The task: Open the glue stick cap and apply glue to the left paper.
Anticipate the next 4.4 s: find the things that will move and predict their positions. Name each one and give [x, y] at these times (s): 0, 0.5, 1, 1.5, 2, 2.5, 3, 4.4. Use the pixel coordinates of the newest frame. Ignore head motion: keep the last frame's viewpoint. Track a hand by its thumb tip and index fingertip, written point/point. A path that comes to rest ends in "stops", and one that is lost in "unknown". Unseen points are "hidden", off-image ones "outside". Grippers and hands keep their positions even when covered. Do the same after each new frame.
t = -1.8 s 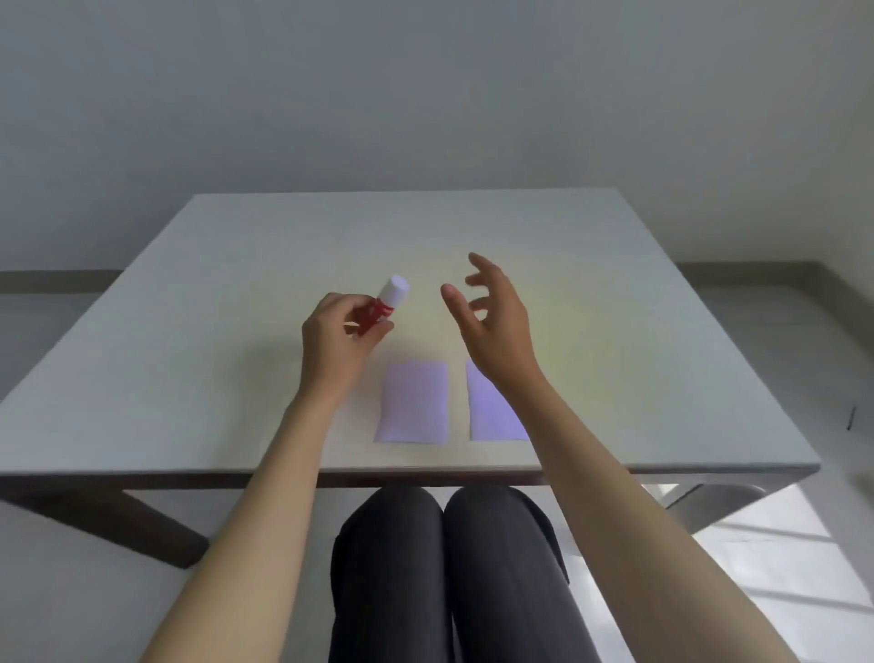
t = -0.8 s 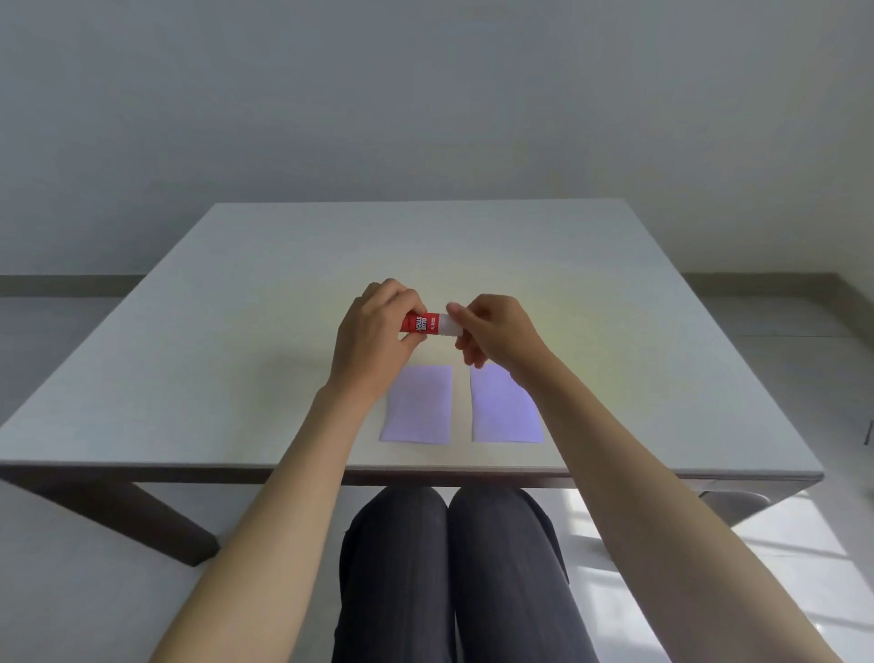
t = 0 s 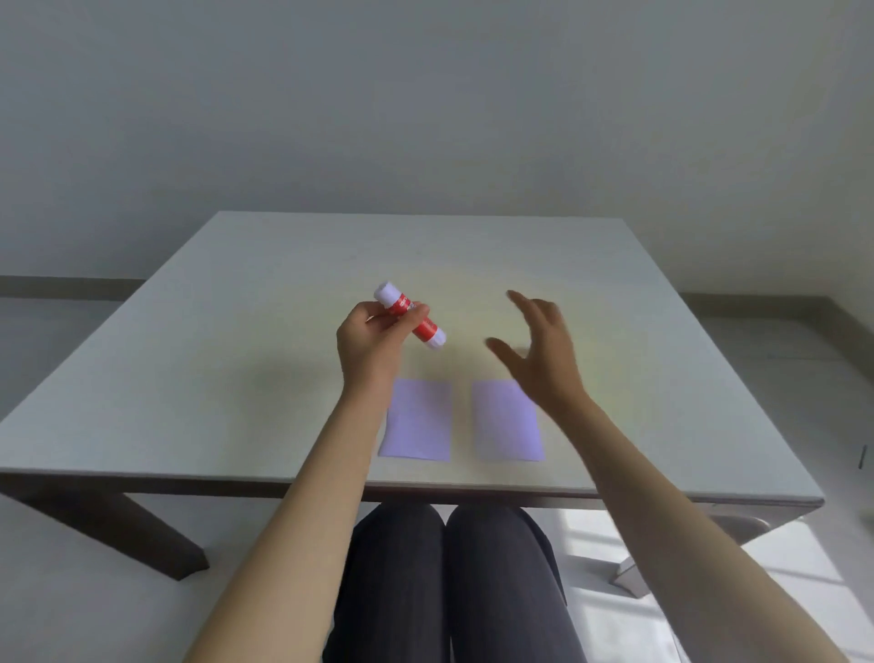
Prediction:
red and white glue stick: [412, 317] [445, 332] [445, 327] [428, 327] [431, 328] [448, 337] [445, 376] [452, 432]
small white glue cap: [508, 347] [539, 351] stops
left hand: [423, 305]/[408, 308] [456, 327]/[448, 318] [450, 321]/[446, 314] [424, 320]/[444, 307] [425, 322]/[445, 314] [432, 349]/[435, 311] [392, 423]/[401, 376] [398, 440]/[399, 374]
right hand: [490, 341]/[510, 294] [453, 359]/[457, 376] [457, 349]/[458, 374] [463, 324]/[420, 368] [449, 356]/[443, 378] [468, 335]/[446, 351] [448, 388]/[438, 365] [449, 444]/[432, 424]

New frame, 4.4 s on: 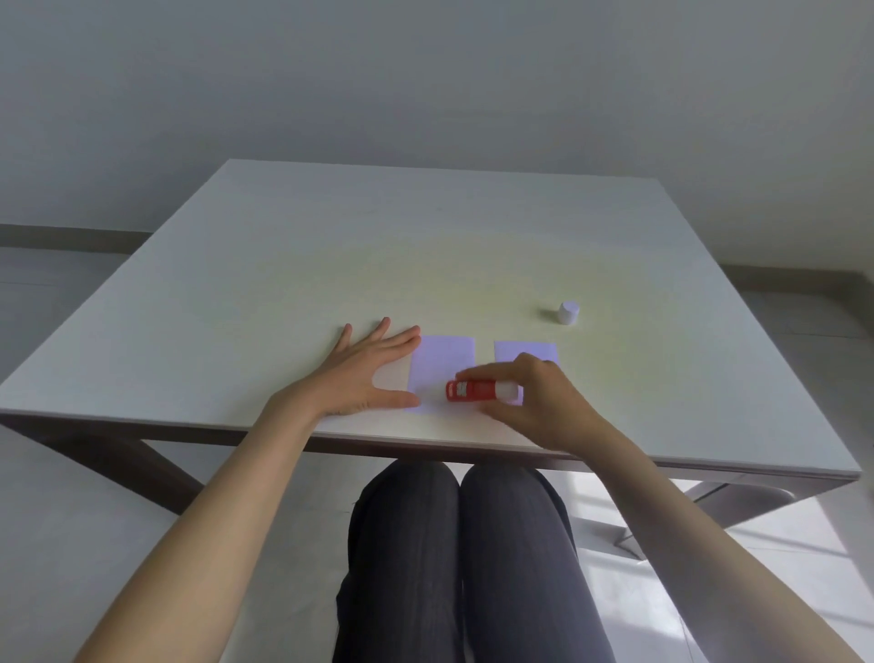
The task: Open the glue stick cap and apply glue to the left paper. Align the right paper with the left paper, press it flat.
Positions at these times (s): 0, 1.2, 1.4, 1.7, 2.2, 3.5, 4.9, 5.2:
red and white glue stick: [477, 391] [463, 372] [484, 343] [497, 353] [466, 350] [384, 283] stops
lavender paper with printed side: [441, 373] [441, 373] [441, 373] [441, 373] [441, 373] [441, 373] [537, 366] [537, 369]
left hand: [418, 398]/[420, 332] [419, 400]/[421, 332] [417, 397]/[420, 332] [417, 396]/[418, 331] [465, 351]/[474, 335] [392, 291]/[386, 294] [497, 369]/[497, 377] [495, 373]/[487, 377]
right hand: [473, 403]/[456, 382] [461, 384]/[445, 360] [483, 347]/[472, 328] [496, 358]/[486, 335] [480, 349]/[457, 359] [417, 420]/[428, 381] [567, 386]/[575, 400] [564, 395]/[569, 407]

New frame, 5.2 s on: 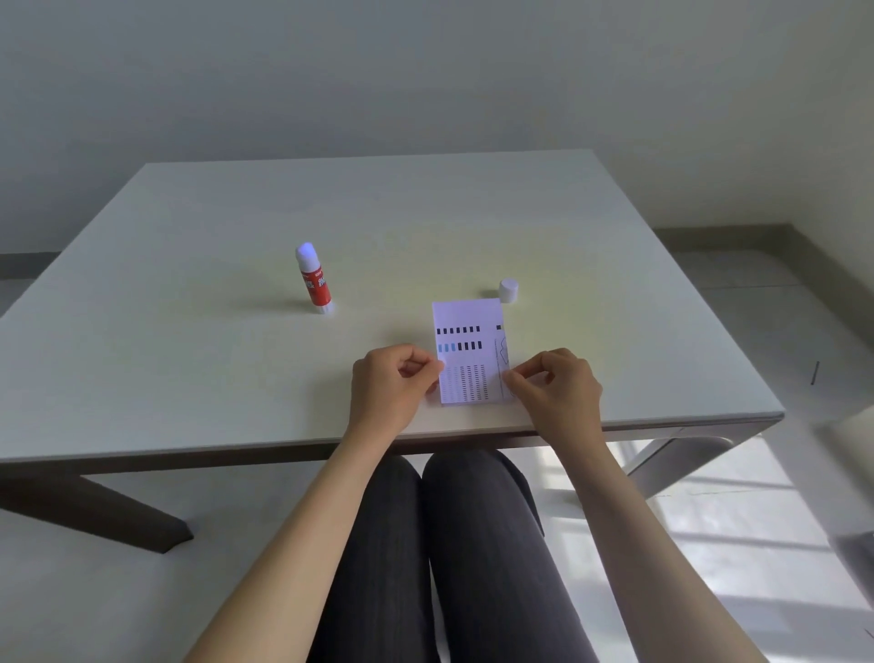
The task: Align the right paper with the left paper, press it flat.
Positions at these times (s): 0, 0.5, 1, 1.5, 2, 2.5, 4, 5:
lavender paper with printed side: [471, 351] [473, 353] [469, 364] [429, 357] [416, 357] stops
left hand: [436, 361]/[430, 365] [439, 363]/[433, 367] [439, 367]/[427, 348] [410, 369]/[415, 329] [407, 382]/[400, 325] [406, 381]/[401, 324] [406, 384]/[399, 324] [317, 296]/[317, 289]
right hand: [505, 374]/[511, 386] [509, 379]/[513, 388] [508, 376]/[494, 349] [460, 371]/[449, 345] [427, 353]/[428, 314] [383, 405]/[387, 343] [390, 396]/[405, 332] [434, 356]/[442, 295]

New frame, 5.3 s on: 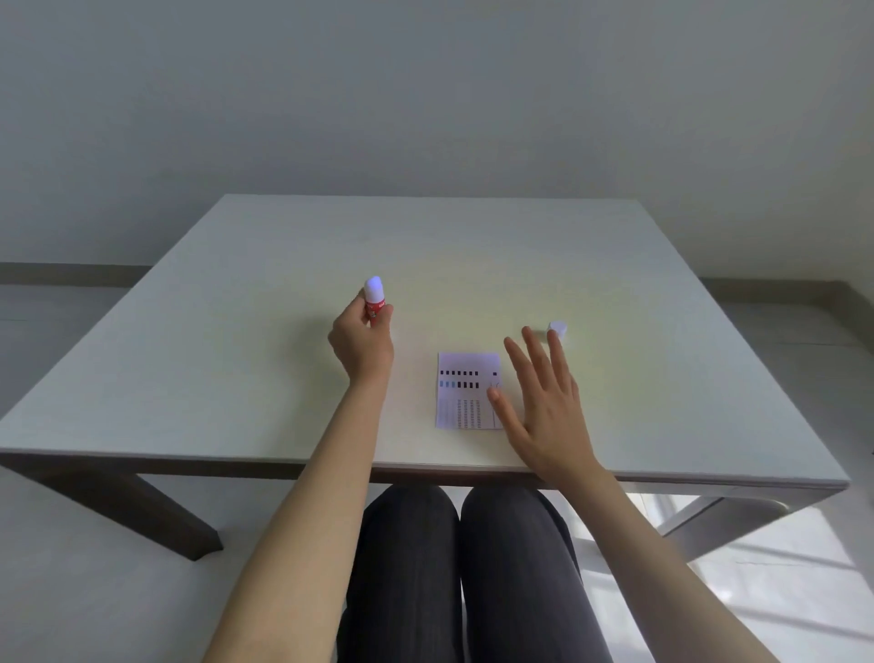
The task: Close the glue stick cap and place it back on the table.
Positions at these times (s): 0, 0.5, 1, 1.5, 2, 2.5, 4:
red and white glue stick: [376, 306] [457, 328] [458, 329] [461, 331] [438, 336] [435, 355] [409, 320]
small white glue cap: [557, 328] [557, 328] [557, 328] [557, 328] [536, 329] [513, 329] [410, 294]
left hand: [387, 302]/[386, 316] [454, 319]/[466, 308] [459, 321]/[465, 310] [465, 317]/[459, 320] [463, 334]/[438, 329] [460, 356]/[442, 346] [426, 322]/[405, 317]
right hand: [493, 387]/[508, 338] [486, 346]/[453, 369] [501, 341]/[456, 377] [493, 336]/[459, 364] [504, 337]/[527, 299] [519, 333]/[509, 318] [548, 347]/[523, 395]

